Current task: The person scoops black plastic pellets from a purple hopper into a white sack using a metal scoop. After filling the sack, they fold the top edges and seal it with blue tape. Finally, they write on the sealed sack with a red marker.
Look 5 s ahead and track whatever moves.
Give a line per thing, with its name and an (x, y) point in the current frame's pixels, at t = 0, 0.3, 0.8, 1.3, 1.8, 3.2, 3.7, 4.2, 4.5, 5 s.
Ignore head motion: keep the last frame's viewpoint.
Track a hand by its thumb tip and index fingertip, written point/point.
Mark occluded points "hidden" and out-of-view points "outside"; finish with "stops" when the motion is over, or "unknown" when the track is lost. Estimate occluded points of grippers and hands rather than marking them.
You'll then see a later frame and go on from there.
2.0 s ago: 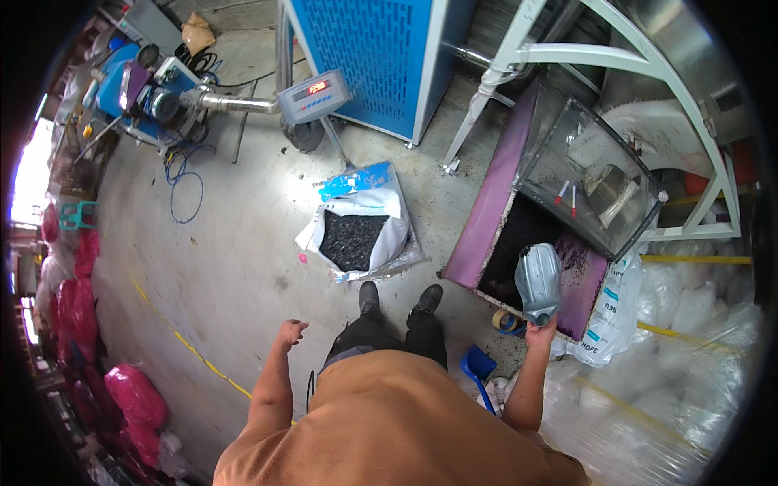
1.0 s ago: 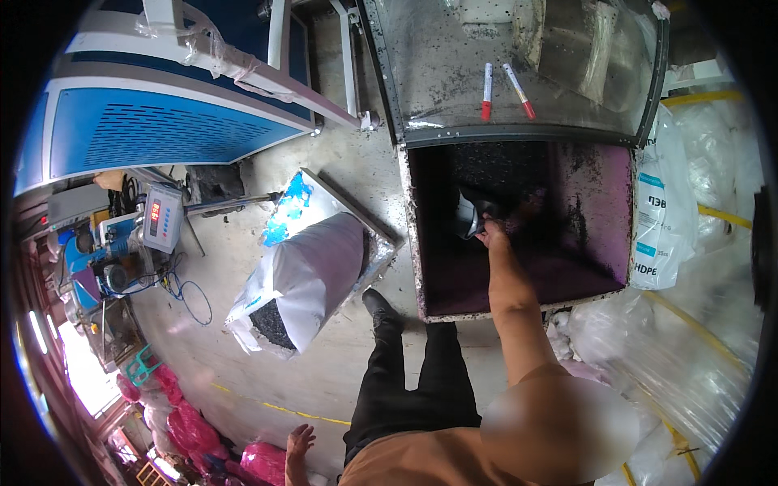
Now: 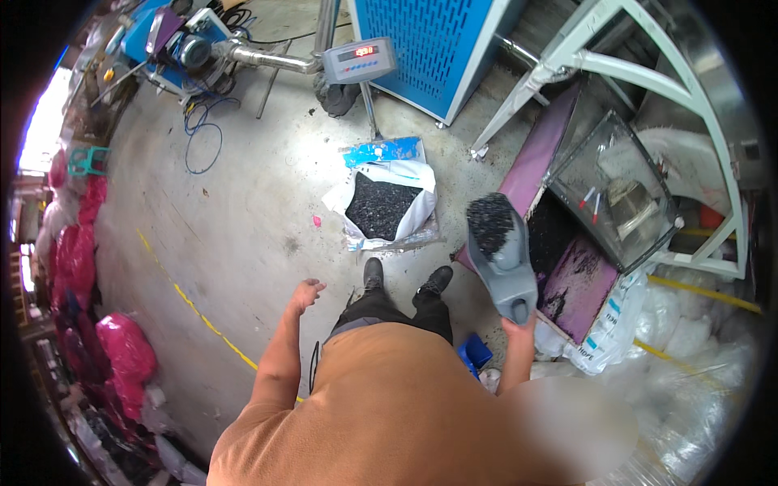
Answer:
gray scoop: (501, 255) (440, 230) (433, 227) (528, 255) (562, 264) (553, 268) hidden hidden hidden hidden
white sack of black pellets: (381, 205) (381, 205) (381, 205) (381, 205) (381, 205) (381, 205) (384, 204) (382, 186) (380, 193) (381, 193)
left hand: (323, 285)/(317, 283) (307, 301)/(304, 301) (303, 306)/(303, 308) (309, 291)/(306, 291) (331, 298)/(325, 297) (324, 260)/(325, 260) (333, 200)/(333, 205) (317, 192)/(319, 194) (315, 198)/(313, 200) (362, 221)/(359, 219)
right hand: (528, 291)/(520, 282) (471, 249)/(467, 245) (476, 252)/(469, 246) (547, 296)/(542, 287) (569, 305)/(566, 297) (545, 263)/(531, 262) (431, 179)/(433, 182) (440, 166)/(440, 172) (443, 173)/(445, 178) (418, 205)/(420, 201)

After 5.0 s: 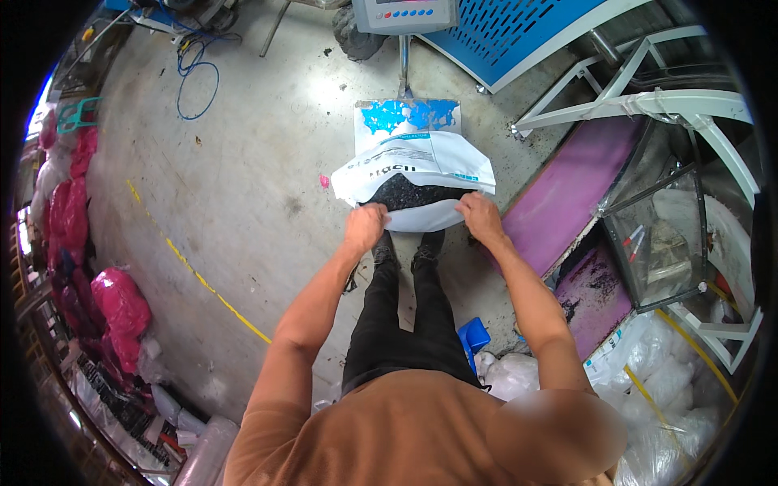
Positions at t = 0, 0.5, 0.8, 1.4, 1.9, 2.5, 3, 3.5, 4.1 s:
left hand: (387, 220)/(383, 215) (406, 213)/(395, 207) (372, 186)/(377, 186) (370, 203)/(368, 207) (370, 203)/(373, 207) (414, 254)/(432, 222) (410, 251)/(429, 220) (408, 250)/(427, 221) (412, 237)/(426, 212)
right hand: (458, 210)/(462, 204) (447, 191)/(449, 186) (460, 180)/(462, 184) (456, 199)/(457, 202) (443, 216)/(452, 217) (450, 193)/(454, 193) (437, 193)/(436, 196) (434, 202)/(434, 205) (433, 203)/(433, 207)

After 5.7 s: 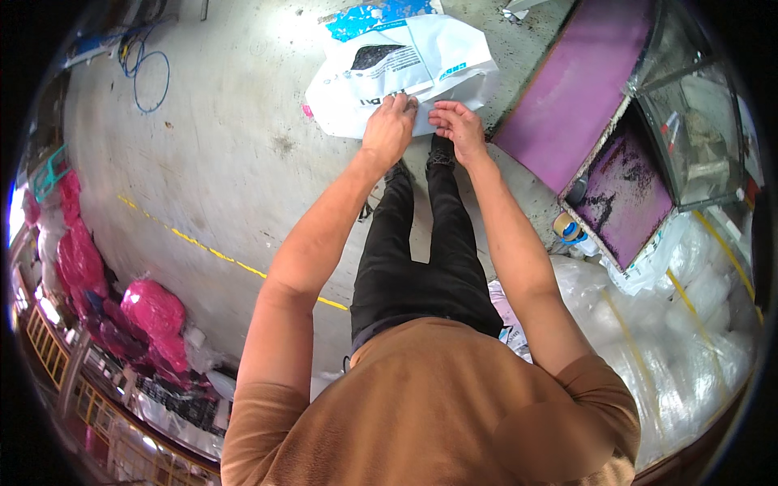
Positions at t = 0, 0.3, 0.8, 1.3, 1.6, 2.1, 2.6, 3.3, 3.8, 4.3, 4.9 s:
white sack of black pellets: (402, 78) (406, 78) (438, 93) (420, 78) (411, 81) (394, 81) (396, 75) (409, 70) (409, 70) (399, 73) (407, 85)
blue tape dispenser with tape roll: (569, 228) (569, 228) (569, 228) (562, 237) (529, 244) (476, 77) (425, 64) (422, 52) (420, 54) (423, 65) (454, 138)
left hand: (408, 118)/(414, 104) (395, 123)/(404, 103) (395, 143)/(409, 97) (388, 141)/(392, 95) (397, 145)/(399, 98) (408, 143)/(410, 107) (408, 118)/(409, 102) (398, 24)/(403, 16) (384, 19)/(383, 3) (413, 106)/(394, 51) (413, 111)/(401, 63)
right hand: (440, 109)/(437, 107) (464, 158)/(456, 170) (540, 234)/(534, 237) (539, 231)/(539, 226) (511, 238)/(509, 234) (456, 83)/(480, 74) (428, 90)/(456, 80) (424, 94)/(453, 75) (429, 107)/(445, 69) (427, 104)/(439, 68) (446, 166)/(455, 127)

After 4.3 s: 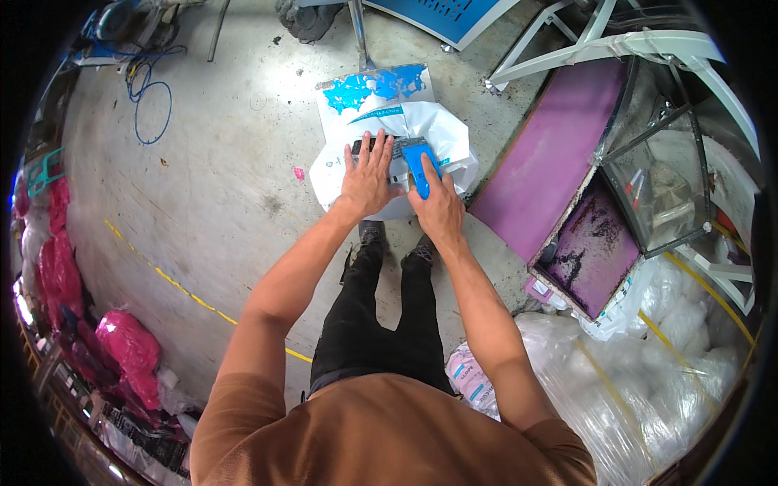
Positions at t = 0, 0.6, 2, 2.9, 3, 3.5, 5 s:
white sack of black pellets: (394, 159) (399, 168) (406, 174) (402, 175) (402, 174) (404, 176) (397, 172)
blue tape dispenser with tape roll: (419, 166) (432, 219) (435, 230) (467, 310) (467, 304) (458, 307) (430, 232)
left hand: (402, 188)/(390, 136) (402, 191)/(395, 146) (399, 192)/(395, 149) (378, 181)/(373, 154) (373, 175)/(368, 159) (375, 163)/(368, 145) (380, 128)/(381, 134)
right hand: (415, 190)/(429, 156) (428, 244)/(439, 210) (427, 239)/(427, 239) (468, 303)/(477, 296) (468, 298)/(476, 291) (461, 301)/(469, 292) (431, 258)/(453, 218)

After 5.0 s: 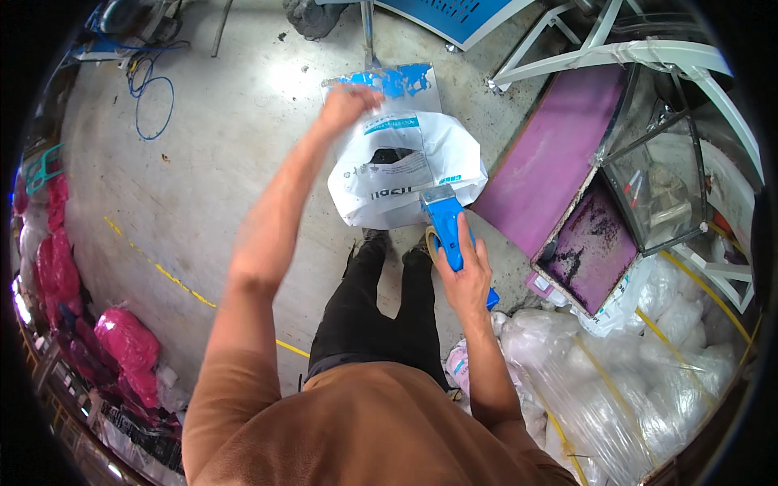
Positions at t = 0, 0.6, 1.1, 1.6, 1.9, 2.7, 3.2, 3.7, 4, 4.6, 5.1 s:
blue tape dispenser with tape roll: (444, 227) (434, 206) (432, 216) (440, 265) (437, 275) (428, 248) (466, 288) (471, 264) (463, 275) (435, 261) (418, 249)
left hand: (392, 127)/(394, 133) (372, 100)/(375, 101) (378, 117)/(375, 118) (379, 117)/(375, 118) (378, 118)/(374, 119) (381, 119)/(376, 121) (376, 128)/(367, 112) (392, 200)/(393, 176) (443, 231)/(436, 239) (366, 131)/(374, 133) (365, 123)/(366, 125)
right hand: (443, 251)/(465, 214) (430, 230)/(444, 197) (429, 238)/(441, 206) (438, 289)/(448, 259) (433, 297)/(444, 268) (430, 263)/(432, 259) (472, 283)/(476, 276) (488, 269)/(474, 260) (477, 283)/(473, 262) (437, 287)/(449, 256) (414, 270)/(425, 240)

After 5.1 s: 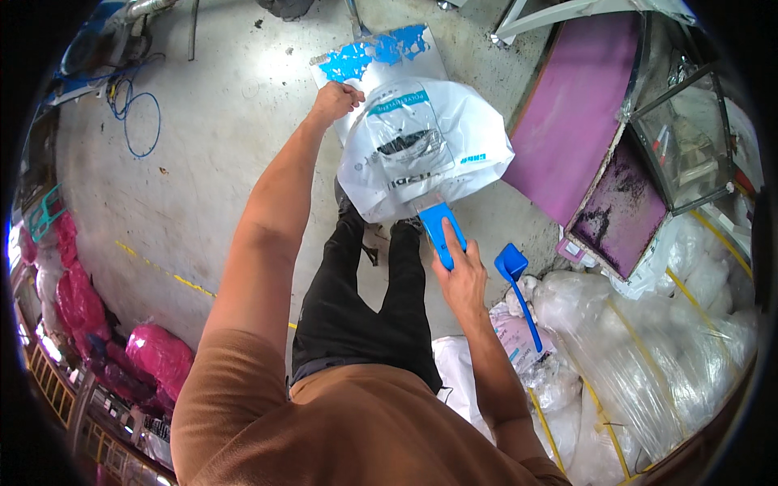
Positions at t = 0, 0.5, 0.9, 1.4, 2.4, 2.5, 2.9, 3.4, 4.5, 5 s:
blue tape dispenser with tape roll: (441, 232) (437, 223) (454, 257) (438, 239) (480, 290) (475, 282) (461, 270) (437, 258) (446, 266) (441, 244)
left hand: (360, 95)/(361, 98) (430, 138)/(401, 101) (426, 141)/(401, 104) (427, 140)/(402, 103) (360, 207)/(350, 197) (356, 231)/(348, 226) (421, 238)/(425, 249) (379, 152)/(384, 150) (425, 134)/(392, 97) (421, 132)/(393, 95)
right hand: (439, 256)/(449, 222) (436, 251)/(446, 214) (452, 282)/(460, 251) (436, 248)/(439, 234) (488, 292)/(488, 282) (488, 286)/(483, 278) (480, 279)/(468, 263) (440, 286)/(445, 255) (442, 291)/(450, 261) (440, 249)/(442, 245)

